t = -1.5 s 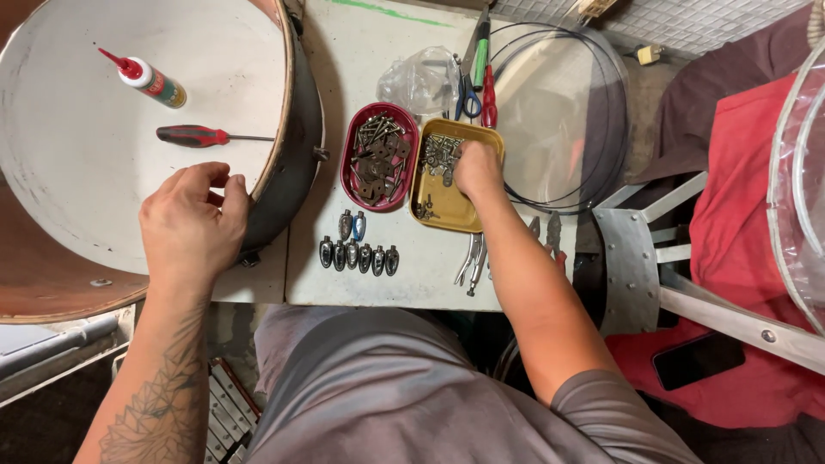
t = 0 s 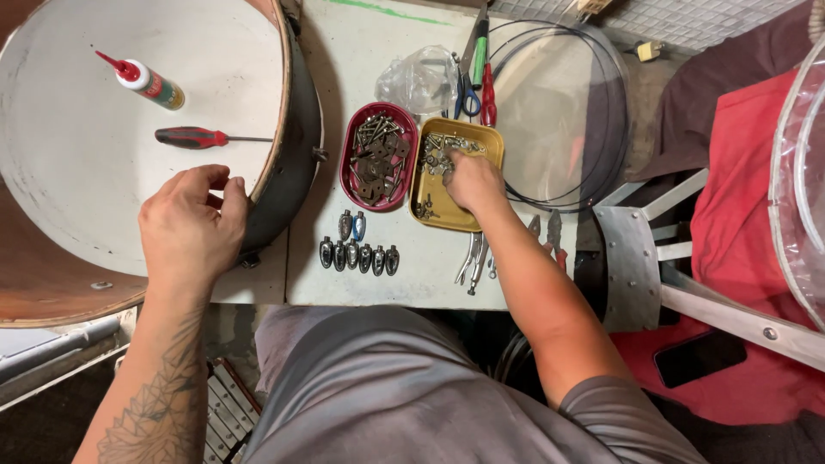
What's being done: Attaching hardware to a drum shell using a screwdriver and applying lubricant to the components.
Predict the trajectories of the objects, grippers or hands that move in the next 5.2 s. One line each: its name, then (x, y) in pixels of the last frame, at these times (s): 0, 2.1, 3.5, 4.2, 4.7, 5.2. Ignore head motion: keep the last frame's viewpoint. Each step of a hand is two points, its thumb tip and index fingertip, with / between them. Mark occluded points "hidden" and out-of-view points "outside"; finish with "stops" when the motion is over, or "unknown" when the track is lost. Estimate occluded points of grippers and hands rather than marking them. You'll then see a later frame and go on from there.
right hand: (450, 180)/(444, 150) outside outside (441, 187)/(451, 167) (435, 186)/(447, 174) (444, 183)/(454, 172)

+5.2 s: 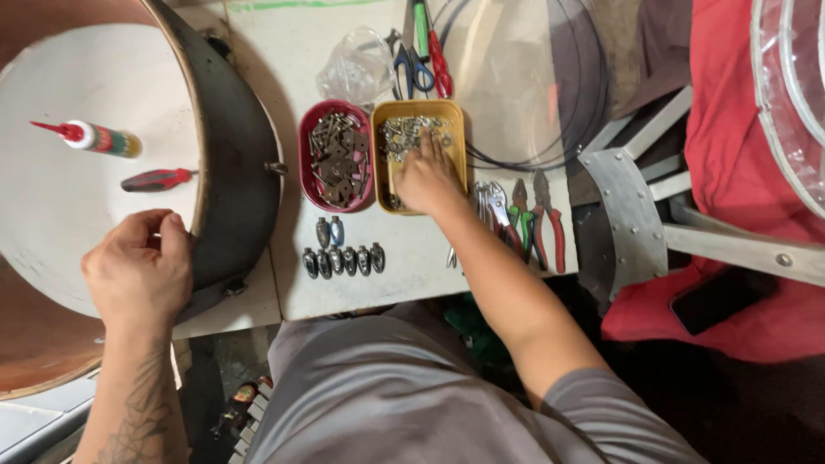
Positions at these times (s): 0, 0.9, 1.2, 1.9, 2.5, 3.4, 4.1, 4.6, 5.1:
right hand: (398, 169)/(410, 156) (392, 177)/(398, 156) (386, 179)/(390, 153) (393, 178)/(392, 147) (392, 184)/(399, 159) (394, 179)/(402, 155) (402, 174)/(407, 153) (394, 178)/(406, 154) (387, 198)/(404, 176)

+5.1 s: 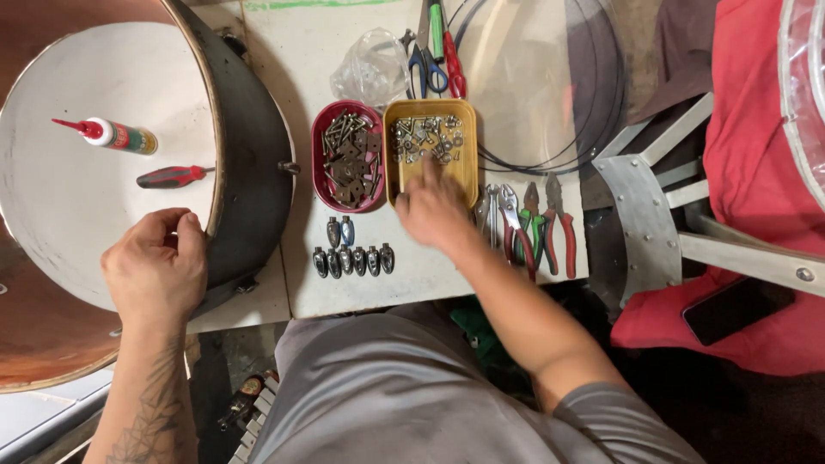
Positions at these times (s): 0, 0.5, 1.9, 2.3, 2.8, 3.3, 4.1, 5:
small metal screw: hidden hidden hidden hidden (417, 179) (417, 181) (404, 205) (338, 261)
left hand: (185, 218)/(188, 218) (186, 218)/(189, 220) (182, 219)/(186, 220) (180, 220)/(186, 221) (180, 218)/(186, 219) (188, 218)/(184, 212) (397, 223)/(400, 198) (356, 258)/(351, 250)
right hand: (398, 199)/(415, 176) (394, 226)/(409, 204) (427, 190)/(404, 182) (419, 193)/(407, 181) (432, 187)/(411, 180) (416, 190)/(416, 185) (403, 207)/(409, 191) (374, 93)/(366, 93)

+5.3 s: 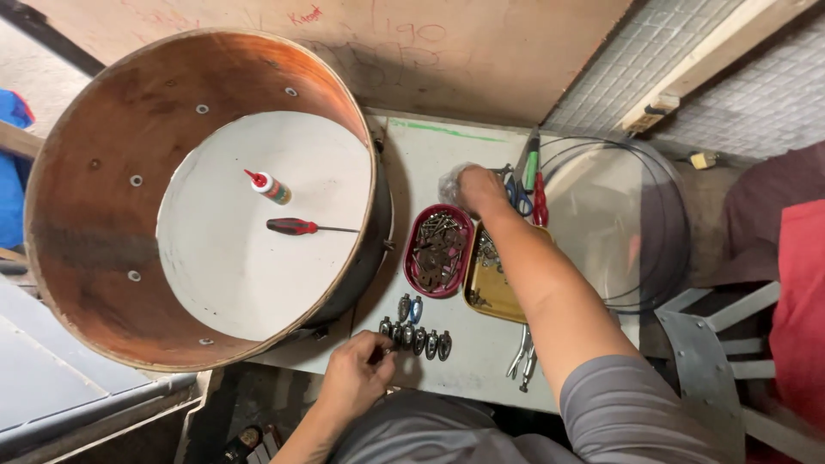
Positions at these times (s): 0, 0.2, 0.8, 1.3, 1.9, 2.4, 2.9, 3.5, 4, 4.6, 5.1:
lubricant bottle with red nozzle: (269, 187) (269, 187) (269, 187) (269, 187) (269, 187) (269, 187) (269, 187) (269, 187) (269, 187) (269, 180) (277, 241)
chrome drum lug: (416, 309) (416, 309) (416, 309) (416, 309) (416, 309) (416, 309) (416, 309) (416, 309) (419, 305) (425, 313) (390, 311)
small metal screw: (396, 344) (380, 352) (369, 354) (350, 370) (376, 350) (368, 305) (286, 243) (296, 255) (300, 261) stops
flat metal washer: hidden hidden hidden hidden (474, 185) (383, 297) (284, 246) (294, 257) (299, 262) stops
left hand: (392, 356)/(391, 346) (380, 358)/(378, 349) (368, 362)/(368, 356) (350, 376)/(347, 368) (375, 353)/(371, 347) (369, 311)/(369, 302) (289, 251)/(298, 233) (305, 280)/(310, 276) (290, 233)/(279, 228) (281, 193)/(270, 177) (276, 253)/(288, 225)
right hand: (471, 198)/(462, 199) (476, 194)/(464, 202) (465, 200)/(461, 202) (460, 201)/(458, 183) (478, 191)/(482, 174) (400, 292)/(408, 274) (319, 288)/(330, 264) (419, 324)/(426, 316) (410, 311)/(423, 307) (413, 321)/(426, 312) (372, 332)/(392, 306)

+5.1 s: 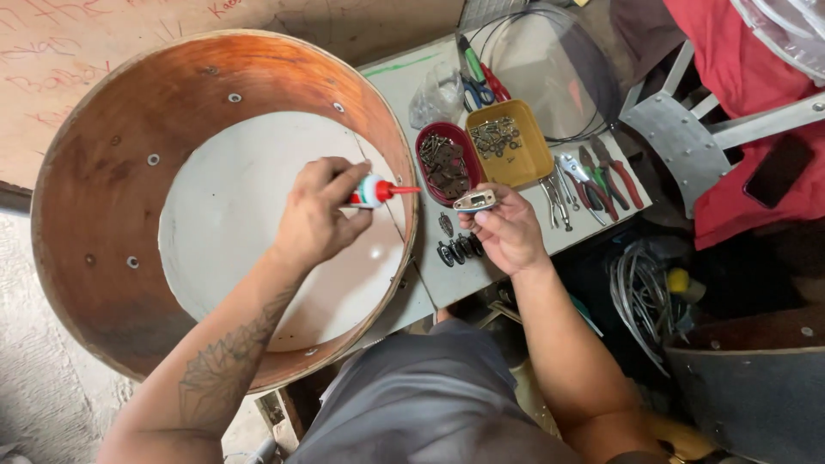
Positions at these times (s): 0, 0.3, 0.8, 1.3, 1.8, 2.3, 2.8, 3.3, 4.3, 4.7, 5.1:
lubricant bottle with red nozzle: (361, 192) (373, 200) (381, 200) (386, 203) (388, 202) (355, 191) (288, 182) (283, 193) stops
chrome drum lug: (474, 201) (466, 217) (461, 224) (459, 223) (460, 222) (463, 215) (490, 208) (503, 212) (491, 217) (488, 215) (490, 203)
small metal screw: (342, 243) (342, 243) (342, 243) (342, 243) (342, 243) (342, 243) (342, 243) (342, 243) (401, 161) (399, 164) (401, 169)
flat metal washer: (343, 244) (343, 244) (343, 244) (343, 244) (343, 244) (343, 244) (343, 244) (343, 244) (402, 161) (400, 164) (402, 169)
left hand: (362, 207)/(366, 169) (370, 212)/(391, 181) (376, 204)/(397, 184) (383, 196)/(400, 185) (386, 194)/(402, 184) (359, 202)/(358, 169) (301, 190)/(285, 171) (294, 229)/(288, 229) (397, 166)/(400, 158) (396, 170)/(395, 164) (398, 171)/(396, 164)
right hand: (478, 218)/(481, 188) (464, 235)/(472, 205) (459, 242)/(468, 214) (457, 242)/(466, 214) (458, 241)/(467, 213) (463, 233)/(471, 205) (490, 223)/(497, 197) (503, 226)/(511, 201) (491, 232)/(499, 209) (490, 229)/(496, 207) (492, 217)/(498, 194)

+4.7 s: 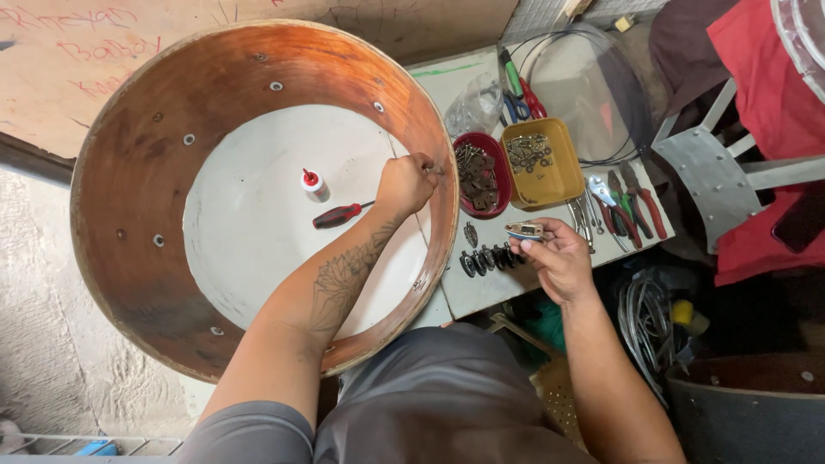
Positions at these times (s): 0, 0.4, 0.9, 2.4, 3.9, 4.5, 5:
red and black screwdriver: (346, 213) (346, 213) (346, 213) (345, 216) (365, 219) (371, 201) (370, 193)
chrome drum lug: (525, 231) (527, 219) (530, 219) (483, 181) (464, 163) stops
left hand: (432, 175)/(431, 169) (434, 176)/(433, 169) (436, 181)/(434, 173) (391, 200)/(385, 192) (358, 238)/(352, 225) (355, 219)/(355, 205) (357, 212)/(354, 191)
right hand: (526, 246)/(534, 224) (528, 234)/(536, 211) (533, 233)/(539, 209) (478, 195)/(486, 170) (460, 176)/(457, 153) stops

